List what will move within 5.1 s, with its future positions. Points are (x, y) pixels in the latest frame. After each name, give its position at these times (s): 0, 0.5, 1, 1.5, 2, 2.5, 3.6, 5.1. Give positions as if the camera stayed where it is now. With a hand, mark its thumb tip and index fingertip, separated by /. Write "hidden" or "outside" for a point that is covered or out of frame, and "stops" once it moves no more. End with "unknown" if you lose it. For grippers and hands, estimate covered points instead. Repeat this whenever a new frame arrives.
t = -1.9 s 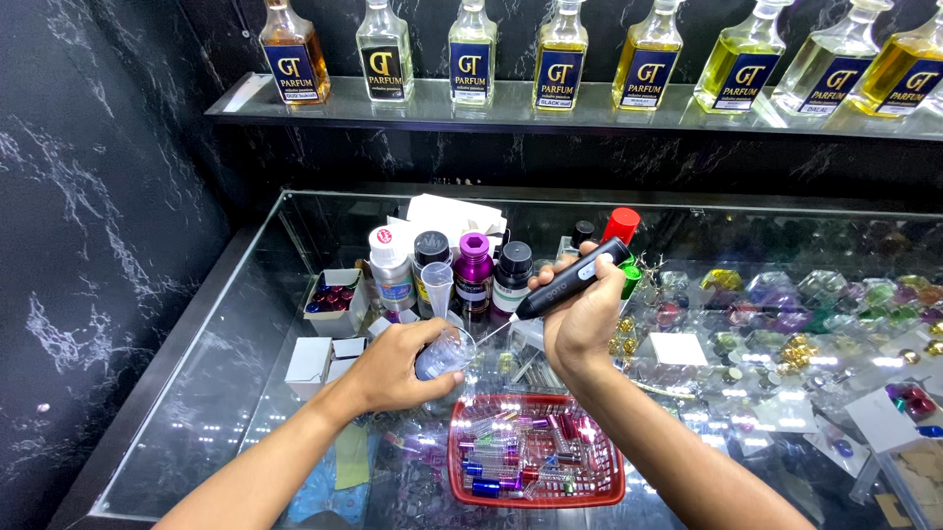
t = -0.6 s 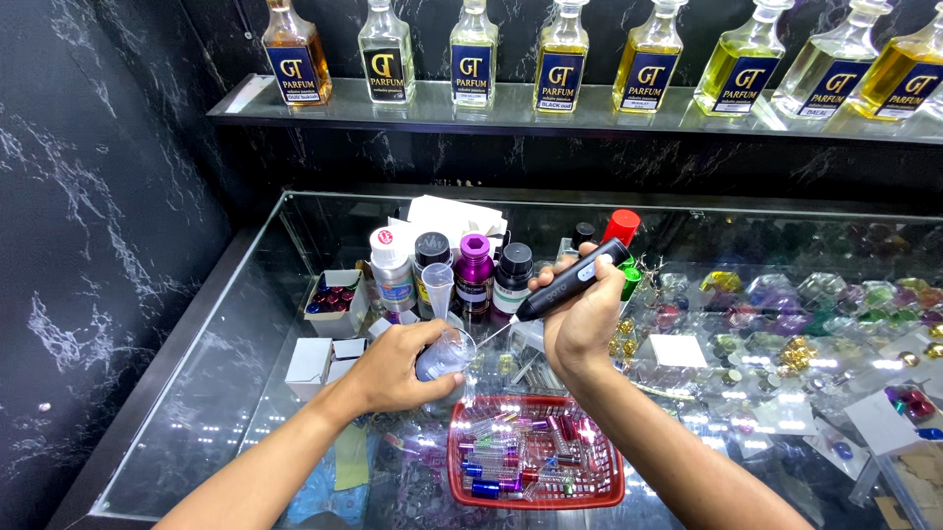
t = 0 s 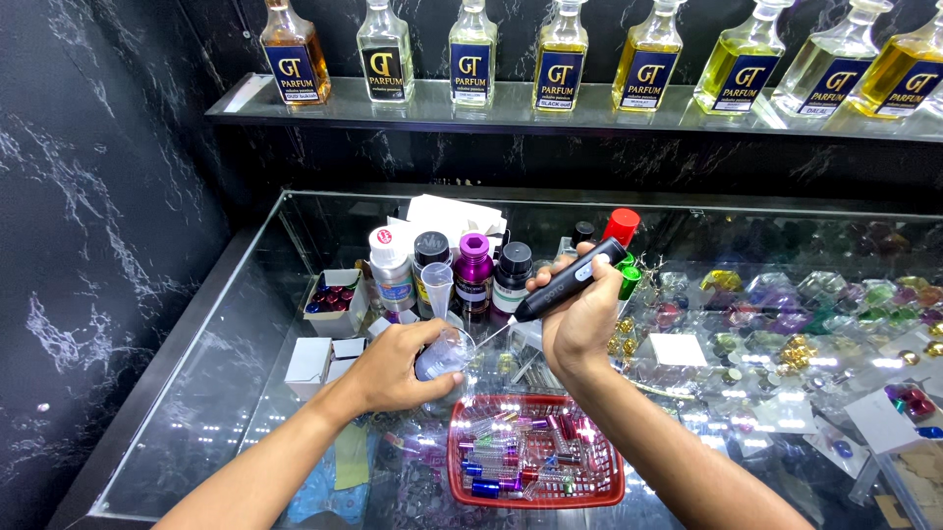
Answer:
black handheld electric mixer: (567, 281) (567, 281) (567, 281) (567, 281) (567, 280) (567, 280) (582, 272) (586, 272)
right hand: (601, 259)/(582, 249) (600, 259)/(581, 250) (599, 259)/(580, 249) (601, 259)/(581, 249) (600, 258)/(580, 248) (599, 257)/(582, 248) (619, 251)/(601, 241) (623, 250)/(604, 241)

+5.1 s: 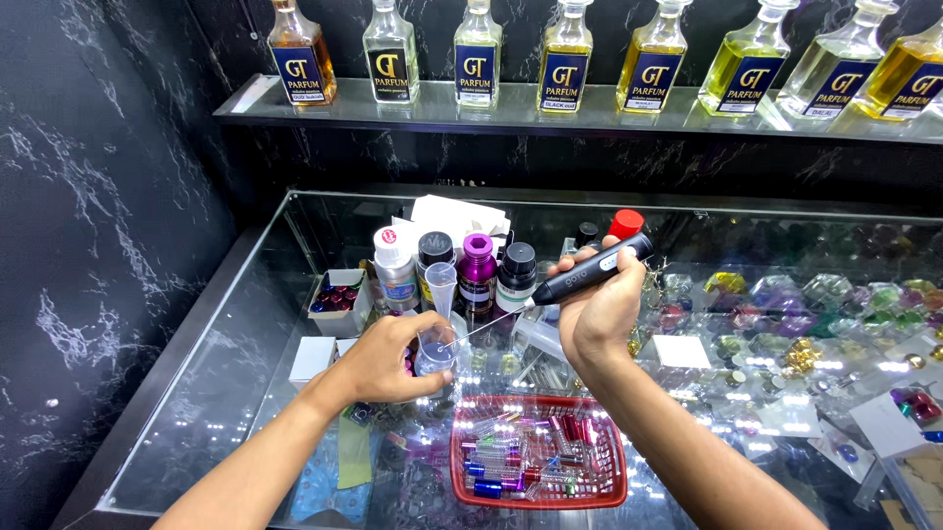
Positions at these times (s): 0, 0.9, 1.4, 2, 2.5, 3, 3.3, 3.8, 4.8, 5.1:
black handheld electric mixer: (589, 272) (570, 277) (513, 355) (528, 379) hidden hidden hidden hidden (582, 374) (582, 374)
clear plastic measuring cup: (436, 350) (435, 351) (438, 350) (447, 353) (451, 351) (463, 343) (479, 325) (486, 318) hidden hidden
left hand: (447, 379)/(450, 340) (450, 379)/(453, 340) (457, 379)/(452, 339) (465, 384)/(457, 344) (472, 384)/(462, 340) (474, 375)/(464, 333) (465, 361)/(454, 330) (456, 350)/(449, 337) (523, 333)/(528, 327) (562, 306)/(572, 293)
right hand: (627, 251)/(608, 241) (587, 239)/(572, 231) (497, 360)/(482, 313) (520, 375)/(491, 347) (468, 366)/(461, 312) (459, 367)/(461, 320) (474, 343)/(479, 298) (480, 329)/(491, 289) (542, 317)/(542, 290) (583, 312)/(580, 279)

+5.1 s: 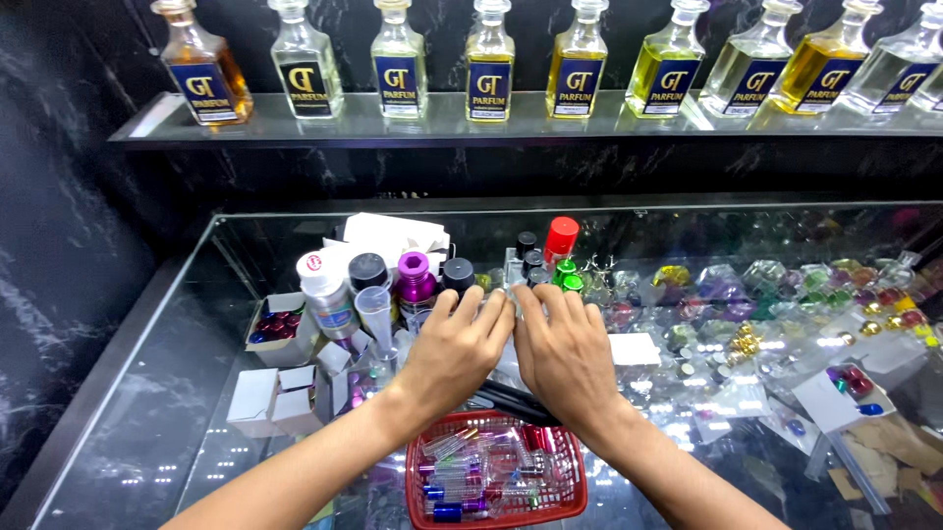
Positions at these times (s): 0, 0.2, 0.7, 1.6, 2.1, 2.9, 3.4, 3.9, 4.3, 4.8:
small clear glass perfume bottle: (523, 297) (523, 297) (523, 297) (523, 297) (523, 297) hidden hidden (508, 332) (461, 356) (422, 374)
black perfume bottle cap: (538, 277) (538, 277) (538, 277) (538, 277) (538, 277) (538, 277) (526, 289) (512, 306) (467, 333) (431, 353)
left hand: (499, 316)/(509, 302) (502, 315)/(511, 299) (507, 317)/(515, 306) (524, 325)/(537, 323) (557, 322)/(573, 319) (510, 315)/(519, 311) (500, 322)/(508, 303) (482, 326)/(490, 297) (433, 346)/(448, 314) (430, 379)/(416, 338)
right hand: (522, 320)/(517, 286) (535, 307)/(529, 276) (528, 317)/(529, 303) (541, 334)/(552, 326) (581, 331)/(587, 325) (538, 306)/(536, 277) (529, 300)/(527, 267) (510, 319)/(507, 288) (469, 352)/(460, 317) (429, 373)/(420, 339)

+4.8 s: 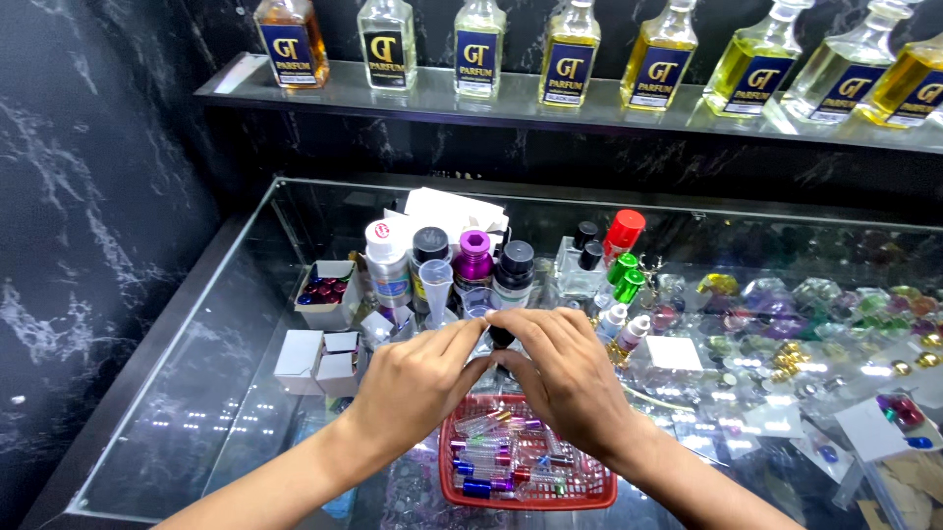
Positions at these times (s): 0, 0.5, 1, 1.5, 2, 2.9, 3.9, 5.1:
small clear glass perfume bottle: (483, 355) (448, 359) (431, 356) (433, 359) (433, 360) (432, 360) (421, 349) (436, 357)
black perfume bottle cap: (500, 334) (481, 343) (475, 355) (477, 363) (479, 363) (478, 363) (481, 364) (483, 375)
left hand: (493, 360)/(483, 319) (469, 369)/(460, 334) (464, 373)/(452, 358) (465, 375)/(454, 368) (464, 374)/(453, 368) (462, 374)/(447, 371) (454, 358)/(442, 359) (465, 371)/(461, 351)
right hand: (496, 353)/(492, 319) (475, 364)/(477, 324) (482, 373)/(477, 337) (482, 367)/(500, 363) (480, 371)/(486, 351) (486, 381)/(491, 353) (479, 375)/(483, 356) (477, 364)/(472, 338)

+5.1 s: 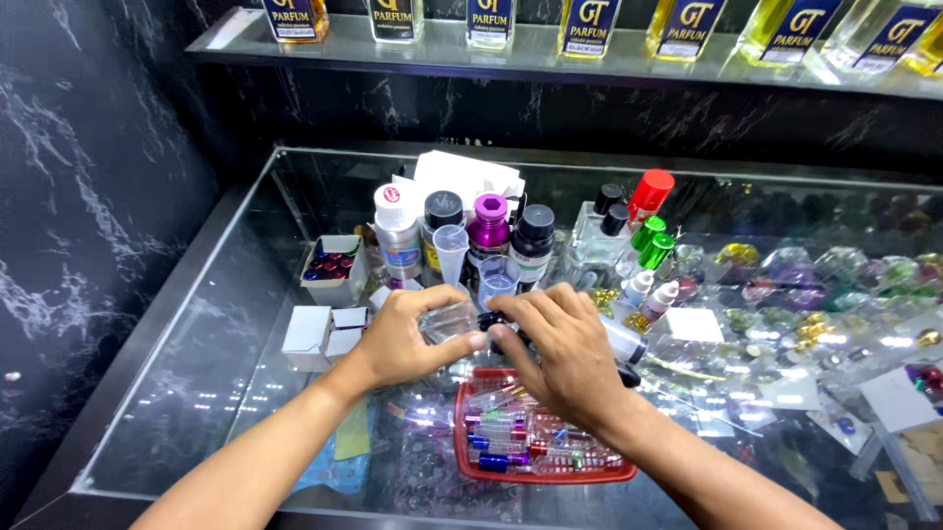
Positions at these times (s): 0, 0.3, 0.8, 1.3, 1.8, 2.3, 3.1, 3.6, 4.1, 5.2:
small clear glass perfume bottle: (449, 324) (452, 326) (454, 331) (458, 335) (462, 351) (457, 352) (452, 339) (453, 338) (451, 336) (453, 329)
black spray pump head: (489, 319) (491, 317) hidden hidden hidden (498, 339) (495, 330) (497, 328) (503, 327) (521, 322)
left hand: (482, 338)/(476, 317) (483, 343)/(474, 314) (487, 345)/(472, 313) (493, 358)/(487, 321) (486, 343)/(466, 370) (479, 335)/(480, 349) (480, 335)/(471, 341) (481, 332)/(478, 340) (477, 329)/(470, 339) (461, 323)/(466, 306)
right hand: (494, 330)/(489, 303) (492, 325)/(487, 302) (482, 307)/(502, 319) (481, 311)/(512, 341) (489, 333)/(514, 357) (492, 356)/(491, 331) (495, 336)/(498, 324) (496, 335)/(502, 326) (493, 339)/(497, 320) (518, 320)/(516, 316)

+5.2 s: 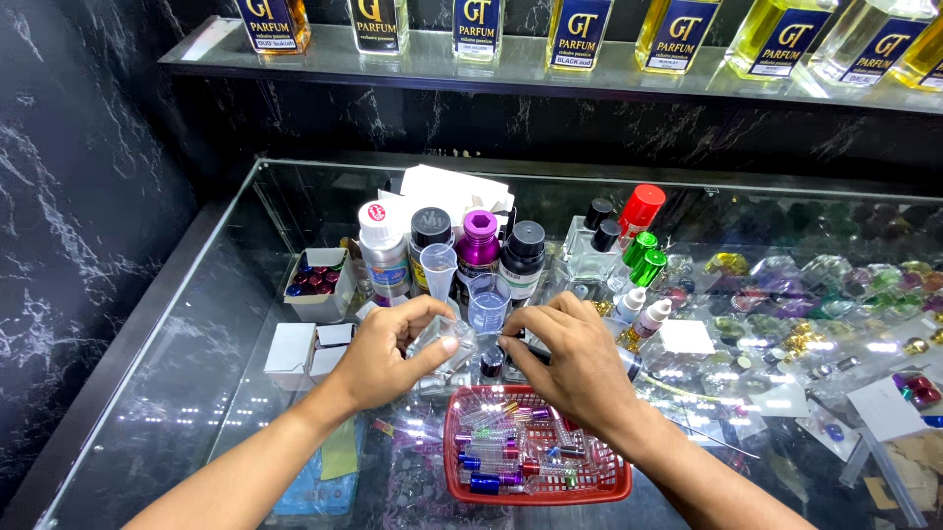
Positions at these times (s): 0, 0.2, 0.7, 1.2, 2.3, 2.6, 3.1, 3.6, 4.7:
clear plastic measuring cup: (489, 303) (489, 303) (489, 303) (489, 303) (489, 303) (489, 303) (489, 303) (489, 303) (531, 298)
small clear glass perfume bottle: (442, 349) (446, 351) (458, 359) (466, 365) (459, 358) (453, 361) (450, 362) (457, 351) (466, 349)
small translucent funnel: hidden hidden hidden hidden hidden (501, 340) (472, 349) (472, 325) (471, 324)
left hand: (450, 343)/(456, 324) (456, 349)/(463, 325) (475, 375)/(474, 334) (489, 382)/(483, 342) (475, 367)/(478, 334) (477, 365)/(482, 336) (483, 374)/(476, 333) (471, 357)/(463, 329) (480, 360)/(483, 327)
right hand: (509, 338)/(507, 335) (508, 338)/(506, 337) (527, 328)/(550, 310) (531, 326)/(580, 312) (541, 319)/(531, 297) (519, 336)/(509, 319) (488, 365)/(489, 348) (498, 326)/(488, 299) (520, 308)/(525, 260)

